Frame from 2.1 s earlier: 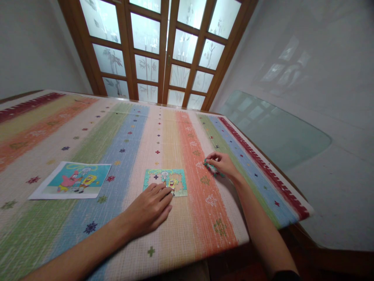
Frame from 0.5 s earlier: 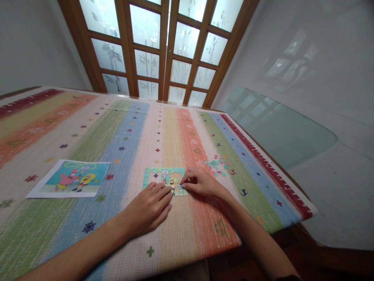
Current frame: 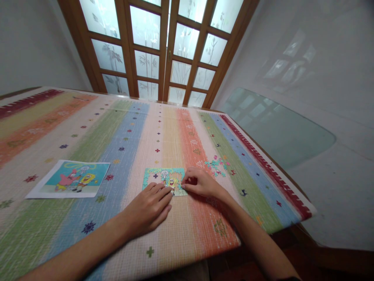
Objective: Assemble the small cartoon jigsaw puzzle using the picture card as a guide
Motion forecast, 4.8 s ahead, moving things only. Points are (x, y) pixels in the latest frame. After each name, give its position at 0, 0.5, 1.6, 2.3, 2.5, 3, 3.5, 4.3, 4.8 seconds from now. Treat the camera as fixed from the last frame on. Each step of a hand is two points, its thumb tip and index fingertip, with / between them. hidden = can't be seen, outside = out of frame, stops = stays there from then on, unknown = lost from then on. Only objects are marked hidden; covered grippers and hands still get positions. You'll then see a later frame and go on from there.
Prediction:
turquoise and yellow jigsaw piece: hidden hidden hidden (213, 164) (211, 164) (179, 183) (177, 186) stops
right hand: (182, 186)/(183, 188) (188, 180)/(188, 181) (218, 164)/(214, 163) (213, 164)/(212, 165) (213, 164)/(215, 164) (179, 185)/(180, 184) (178, 186)/(177, 185) (176, 189)/(179, 191) (180, 180)/(179, 183)

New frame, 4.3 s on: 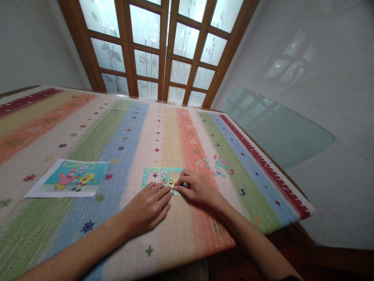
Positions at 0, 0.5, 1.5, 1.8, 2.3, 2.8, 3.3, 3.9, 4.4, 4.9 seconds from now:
light blue jigsaw piece: hidden hidden hidden (218, 165) (219, 166) (190, 173) (180, 180) stops
right hand: (175, 188)/(178, 190) (180, 180)/(178, 183) (218, 165)/(216, 163) (219, 166)/(216, 166) (220, 167)/(220, 167) (188, 175)/(189, 174) (179, 181)/(180, 180) (179, 181)/(179, 183) (180, 174)/(179, 178) (227, 161)/(224, 160)

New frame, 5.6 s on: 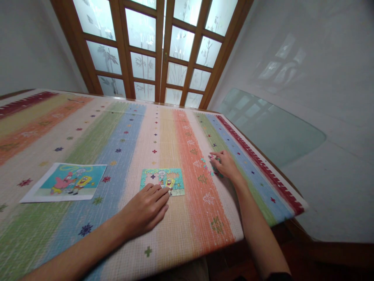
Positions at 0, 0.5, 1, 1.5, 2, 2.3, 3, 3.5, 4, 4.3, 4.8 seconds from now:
turquoise jigsaw piece: hidden (206, 163) (174, 175) (173, 174) (174, 175) (175, 175) stops
teal jigsaw piece: hidden hidden hidden hidden hidden hidden (221, 177) (222, 178) (191, 177) (170, 177) (167, 175)
left hand: (167, 205)/(172, 198) (167, 205)/(172, 198) (168, 205)/(172, 199) (168, 204)/(172, 200) (168, 205)/(173, 199) (167, 203)/(173, 197) (165, 198)/(171, 196) (163, 189)/(168, 188) (164, 193)/(169, 185) stops
right hand: (211, 159)/(209, 155) (206, 163)/(206, 164) (173, 176)/(173, 176) (172, 177)/(172, 176) (173, 177)/(172, 177) (181, 173)/(176, 173) (221, 178)/(220, 175) (222, 179)/(221, 177) (193, 177)/(193, 178) (170, 178)/(169, 178) (169, 175)/(169, 176)

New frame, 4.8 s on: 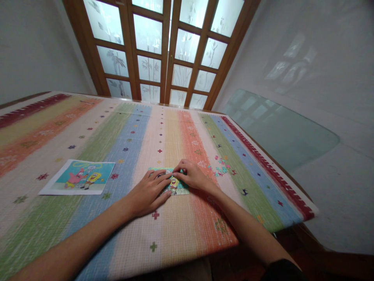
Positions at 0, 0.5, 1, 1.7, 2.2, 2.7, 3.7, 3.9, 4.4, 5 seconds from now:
left hand: (169, 192)/(174, 184) (170, 192)/(174, 184) (171, 192)/(176, 180) (174, 193)/(178, 179) (174, 193)/(178, 180) (172, 193)/(176, 180) (171, 193)/(176, 179) (171, 192)/(176, 179) (150, 172)/(156, 163) (147, 172)/(153, 168)
right hand: (174, 174)/(174, 176) (174, 175)/(175, 176) (181, 178)/(176, 180) (182, 177)/(174, 177) (181, 180)/(172, 179) (230, 163)/(224, 160) (228, 162)/(224, 161) (230, 164)/(227, 165) (229, 168)/(230, 170) (228, 168)/(230, 170)

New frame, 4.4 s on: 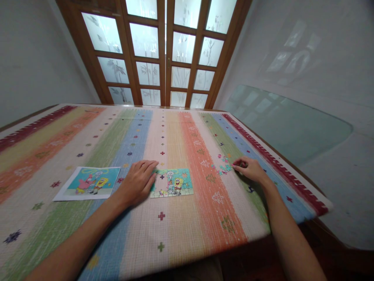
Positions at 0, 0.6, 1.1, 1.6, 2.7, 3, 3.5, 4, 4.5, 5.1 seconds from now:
left hand: (154, 174)/(159, 166) (151, 175)/(156, 170) (154, 175)/(159, 170) (151, 174)/(156, 170) (152, 175)/(157, 172) stops
right hand: (233, 166)/(234, 167) (232, 166)/(234, 167) (225, 169)/(224, 169) (223, 161)/(220, 160) (220, 175)/(219, 174) (219, 176)/(219, 174) (225, 175)/(224, 174) (226, 173)/(226, 174) (225, 174)/(227, 174) (228, 158)/(225, 157)

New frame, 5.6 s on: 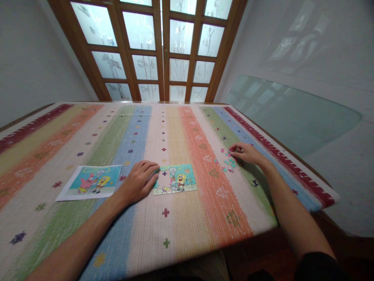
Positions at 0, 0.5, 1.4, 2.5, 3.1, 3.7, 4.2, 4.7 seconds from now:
turquoise patterned jigsaw piece: (230, 152) (231, 152) (202, 161) (162, 173) (165, 171) (169, 172) stops
left hand: (157, 175)/(162, 170) (157, 175)/(162, 171) (158, 175)/(162, 171) (164, 178)/(164, 173) (161, 176)/(165, 168) (164, 182)/(171, 177) stops
right hand: (229, 154)/(230, 153) (230, 151)/(232, 152) (203, 162)/(204, 161) (166, 175)/(166, 176) (168, 178)/(169, 173) (173, 176)/(170, 174) (171, 180)/(167, 179) (181, 174)/(173, 175)

